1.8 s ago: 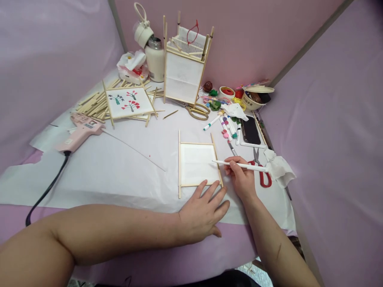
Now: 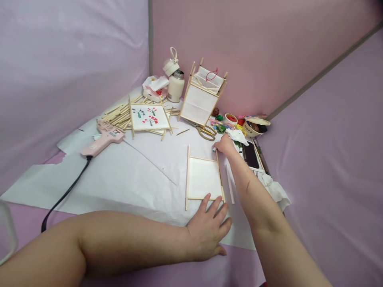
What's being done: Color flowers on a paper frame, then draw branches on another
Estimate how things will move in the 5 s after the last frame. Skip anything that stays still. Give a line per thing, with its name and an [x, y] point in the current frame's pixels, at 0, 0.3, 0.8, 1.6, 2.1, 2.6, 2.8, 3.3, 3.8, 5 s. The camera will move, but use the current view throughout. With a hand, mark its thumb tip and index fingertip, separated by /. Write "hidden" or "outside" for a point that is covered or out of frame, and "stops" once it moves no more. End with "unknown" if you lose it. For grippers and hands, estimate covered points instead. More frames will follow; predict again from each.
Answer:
white pen: [230, 183] [230, 183] [230, 183] [230, 183] [230, 183] [230, 183] [230, 183] [229, 179] [239, 172] [237, 174]
white marker with teal band: [216, 146] [240, 151] [258, 215] [252, 207] [251, 202] [245, 174] [240, 172] [240, 167] [240, 167] hidden
left hand: [231, 253]/[232, 219] [233, 252]/[234, 219] [251, 263]/[231, 234] [242, 238]/[226, 239] [240, 235]/[223, 242] [243, 244]/[222, 244] [243, 245]/[222, 243] [243, 248]/[222, 244] [235, 247]/[229, 223] [233, 238]/[232, 216]
right hand: [215, 138]/[219, 136] [233, 155]/[234, 151] [254, 236]/[254, 231] [251, 228]/[248, 222] [248, 212]/[245, 215] [244, 180]/[237, 172] [238, 182]/[234, 174] [231, 186]/[231, 179] [239, 179]/[243, 169] [226, 165]/[224, 166]

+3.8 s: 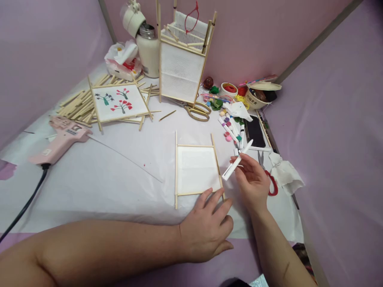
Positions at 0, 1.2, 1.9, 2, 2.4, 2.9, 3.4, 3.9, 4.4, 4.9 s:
left hand: [234, 247]/[227, 219] [232, 236]/[231, 210] stops
right hand: [238, 169]/[242, 156] [222, 152]/[220, 152] [221, 153]/[219, 153] [220, 153]/[219, 154] [219, 154]/[218, 157] [222, 155]/[219, 157] [220, 154]/[218, 158] [222, 151]/[219, 156] stops

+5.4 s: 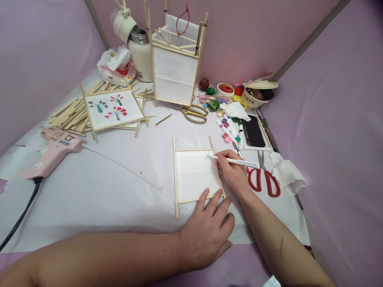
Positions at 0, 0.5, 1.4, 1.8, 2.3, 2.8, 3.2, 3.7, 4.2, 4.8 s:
white pen: [233, 161] [232, 163] [236, 160] [233, 161] [233, 163] [238, 160] [226, 168] [223, 168] [221, 170] [221, 171]
left hand: [234, 245]/[232, 217] [235, 244]/[232, 217] [235, 246]/[232, 217] [235, 246]/[232, 217] [235, 246]/[231, 216] [224, 225]/[221, 190] [223, 219]/[217, 182] stops
right hand: [220, 156]/[217, 159] [217, 159]/[215, 164] [223, 153]/[220, 158] [221, 155]/[219, 160] [219, 156]/[218, 163] [227, 153]/[222, 155] [213, 162]/[215, 163] [214, 162]/[214, 165] [211, 163]/[212, 167] [209, 164]/[211, 168]

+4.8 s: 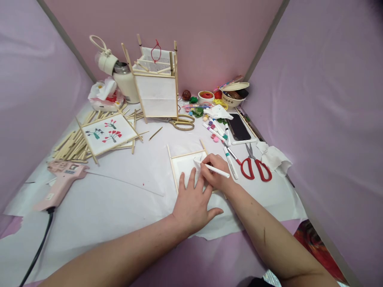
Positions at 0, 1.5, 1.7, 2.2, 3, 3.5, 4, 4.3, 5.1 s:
right hand: [202, 164]/[204, 167] [209, 158]/[210, 162] stops

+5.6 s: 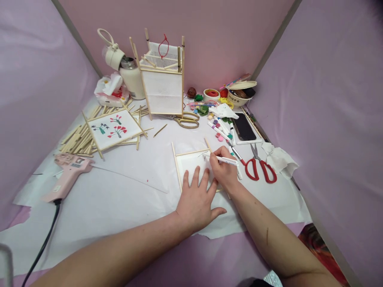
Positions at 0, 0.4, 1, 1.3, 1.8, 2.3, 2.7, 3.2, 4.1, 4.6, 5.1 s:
white pen: [221, 159] [219, 159] [221, 160] [219, 160] [227, 157] [216, 161] [215, 162] [218, 162] [216, 163] [212, 163] [212, 164]
right hand: [213, 154]/[215, 159] [211, 155]/[213, 160] [212, 155]/[213, 160] [209, 157]/[212, 161] [215, 153]/[217, 159] [209, 158]/[210, 164] [206, 159]/[208, 165] [207, 159]/[209, 164] [206, 159]/[209, 165] [202, 160]/[203, 165] [203, 161]/[206, 166]

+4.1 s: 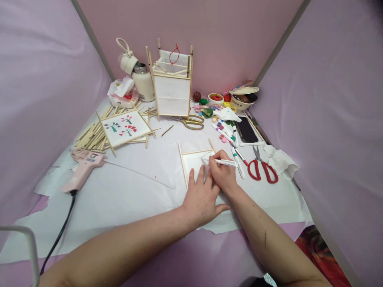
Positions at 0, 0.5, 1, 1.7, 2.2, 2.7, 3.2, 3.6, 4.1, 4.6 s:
white pen: [221, 161] [217, 161] [217, 162] [225, 155] [222, 142] [215, 148] [214, 148] [218, 147] [216, 148] [215, 149]
right hand: [212, 158]/[214, 163] [207, 158]/[208, 162] [209, 159]/[211, 164] [214, 150]/[215, 156] [212, 142]/[212, 145] [206, 150]/[209, 153] [205, 151]/[208, 153] [210, 150]/[213, 152] [209, 151]/[211, 153] [205, 151]/[208, 153]

